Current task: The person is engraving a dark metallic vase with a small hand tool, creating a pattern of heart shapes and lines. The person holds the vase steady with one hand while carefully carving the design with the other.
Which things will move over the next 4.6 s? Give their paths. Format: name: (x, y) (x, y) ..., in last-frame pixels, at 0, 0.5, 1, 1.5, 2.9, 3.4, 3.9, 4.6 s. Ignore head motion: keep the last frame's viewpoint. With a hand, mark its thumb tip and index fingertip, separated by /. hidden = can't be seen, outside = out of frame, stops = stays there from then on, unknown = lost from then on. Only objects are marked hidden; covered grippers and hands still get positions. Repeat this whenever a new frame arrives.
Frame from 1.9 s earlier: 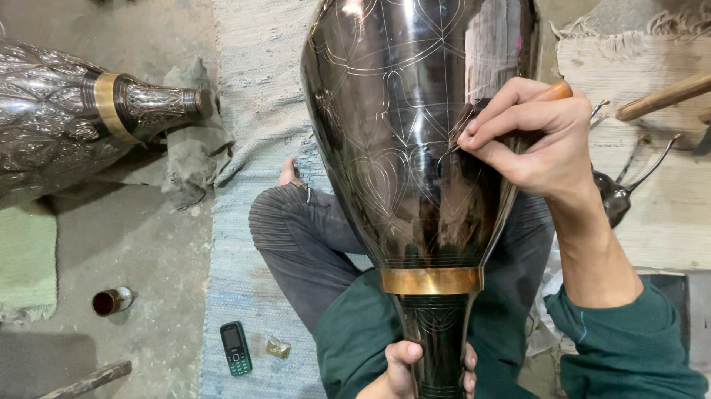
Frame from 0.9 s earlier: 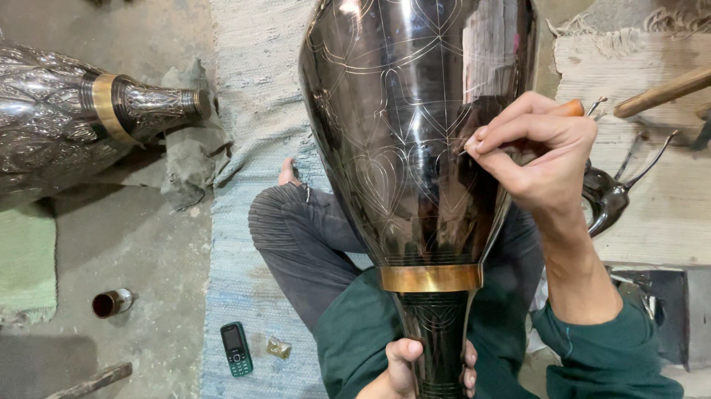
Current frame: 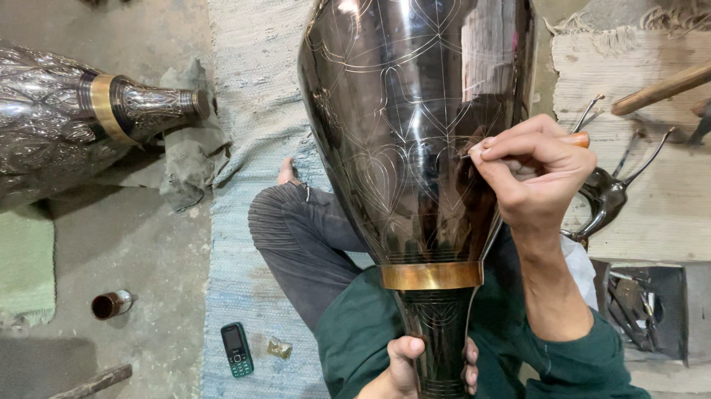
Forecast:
engraving tool with orange handle: (527, 147) (527, 160) (525, 175) (521, 190) (506, 159) stops
right hand: (477, 147)/(486, 162) (478, 155)/(486, 168) (478, 169)/(485, 179) (471, 184)/(480, 190) (463, 149)/(470, 149) (456, 150)/(461, 154) stops

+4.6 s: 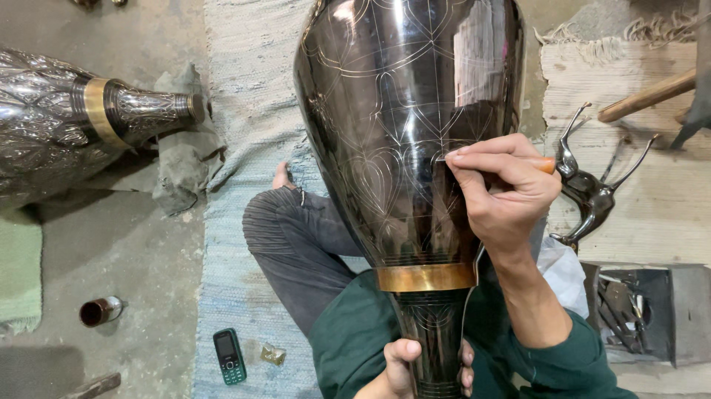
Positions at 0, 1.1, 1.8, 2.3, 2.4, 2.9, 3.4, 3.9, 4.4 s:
engraving tool with orange handle: (497, 163) (495, 164) (499, 162) (500, 166) (501, 169) (503, 174) (507, 127) stops
right hand: (451, 158)/(455, 157) (450, 167)/(455, 168) (453, 168)/(459, 169) (455, 172)/(461, 174) (456, 176)/(461, 177) (462, 184)/(467, 183) (459, 141)/(468, 134) (458, 139)/(464, 139) (458, 141)/(466, 142)

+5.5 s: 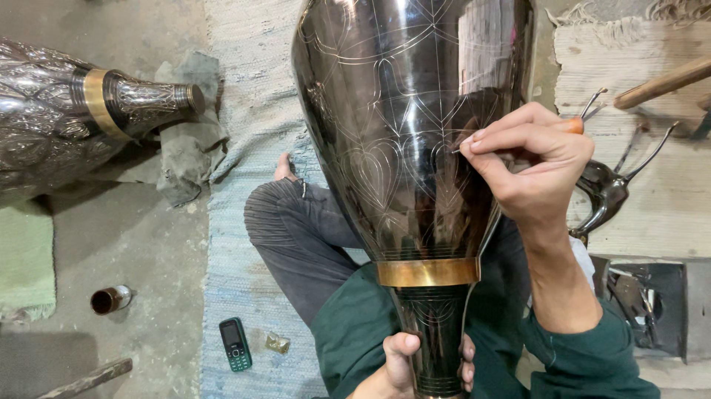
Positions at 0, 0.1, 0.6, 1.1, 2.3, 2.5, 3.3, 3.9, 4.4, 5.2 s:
engraving tool with orange handle: (519, 137) (520, 142) (514, 155) (519, 160) (516, 181) (517, 180) (513, 187) (513, 133) (525, 142) (517, 149)
left hand: (412, 334)/(462, 350) (410, 335)/(462, 336) (410, 335)/(463, 332) (411, 333)/(460, 348) (411, 334)/(467, 335) (412, 337)/(465, 344) (411, 332)/(467, 328) (413, 334)/(461, 336) (408, 336)/(462, 341) (411, 335)/(463, 331)
right hand: (467, 141)/(476, 146) (465, 144)/(476, 151) (466, 150)/(473, 156) (469, 154)/(480, 160) (465, 169)/(475, 177) (466, 168)/(479, 174) (460, 174)/(473, 182) (468, 139)/(476, 136) (492, 134)/(504, 129) (473, 134)/(480, 135)

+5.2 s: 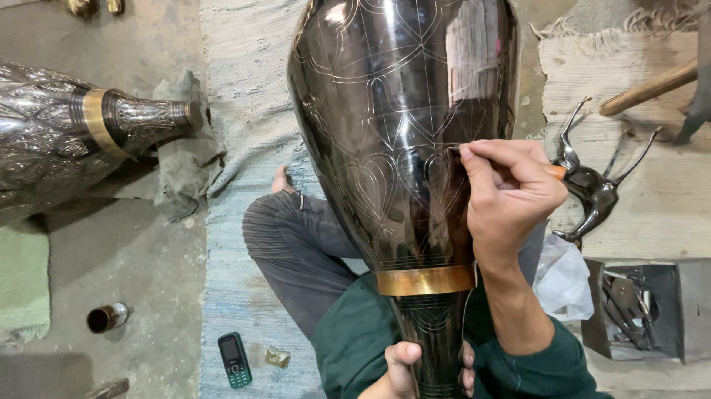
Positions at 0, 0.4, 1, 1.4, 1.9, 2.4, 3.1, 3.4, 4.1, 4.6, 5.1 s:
dark metallic vase with heart engravings: (410, 170) (411, 170) (412, 171) (411, 169) (413, 171) (419, 165) stops
engraving tool with orange handle: (509, 161) (510, 161) (508, 163) (504, 163) (508, 141) (448, 100) (439, 94) (443, 95) (454, 96) (456, 96) (461, 97)
left hand: (413, 343)/(464, 338) (416, 343)/(464, 331) (415, 346)/(463, 346) (420, 341)/(463, 355) (410, 346)/(459, 362) (409, 338)/(459, 327) (413, 339)/(458, 321) stops
right hand: (466, 146)/(473, 148) (469, 146)/(477, 145) (464, 149)/(472, 147) (460, 151)/(465, 149) (467, 141)/(476, 132) (432, 138)/(421, 131) (431, 134)/(420, 133) (433, 133)/(425, 132) (438, 134)/(430, 133) (441, 134)/(432, 133) (443, 135)/(437, 134)

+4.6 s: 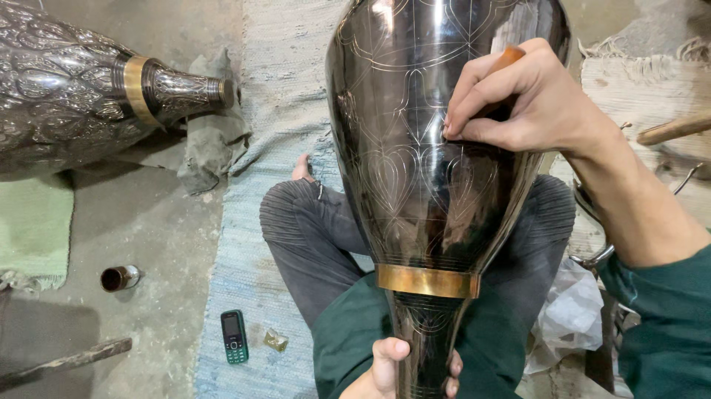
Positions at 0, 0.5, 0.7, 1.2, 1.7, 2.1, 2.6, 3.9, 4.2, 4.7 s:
engraving tool with orange handle: (481, 95) (486, 97) (487, 96) (500, 100) (505, 104) (510, 107) (511, 115) (499, 172) (491, 168) (499, 170)
left hand: (405, 336)/(451, 325) (402, 338)/(446, 327) (402, 336)/(446, 328) (404, 341)/(451, 338) (401, 343)/(452, 337) (402, 339)/(453, 335) (397, 341)/(448, 345) (403, 342)/(455, 353) stops
right hand: (460, 133)/(451, 130) (462, 134)/(456, 132) (467, 134)/(460, 132) (470, 134)/(466, 132) (473, 133)/(471, 131) (476, 137)/(475, 134) (475, 138)/(476, 136) (454, 153)/(461, 152) (449, 152)/(453, 154) (454, 150)/(461, 149)

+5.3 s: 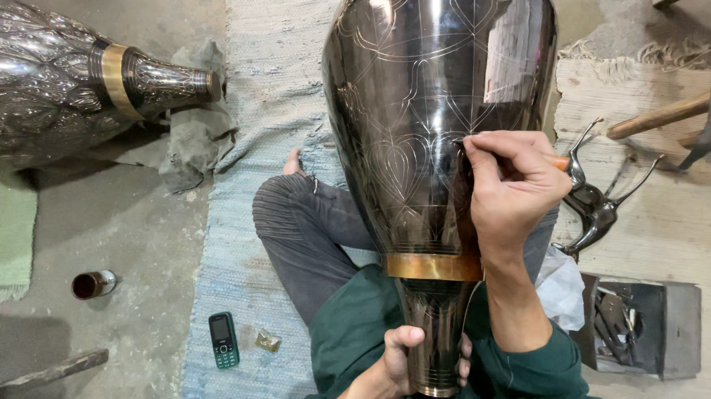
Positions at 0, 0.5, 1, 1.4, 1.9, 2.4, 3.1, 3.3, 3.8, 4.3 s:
engraving tool with orange handle: (513, 151) (510, 152) (507, 148) (507, 148) (510, 149) (516, 153) (519, 157) (520, 159) (525, 163) (524, 165)
right hand: (468, 141)/(475, 139) (462, 145)/(468, 142) (463, 147)/(464, 149) (463, 147)/(463, 149) (468, 157)/(470, 159) (472, 162)/(475, 164) (478, 165)/(479, 170) (477, 167)/(480, 171) (484, 171)/(487, 180) (486, 181)/(491, 190)

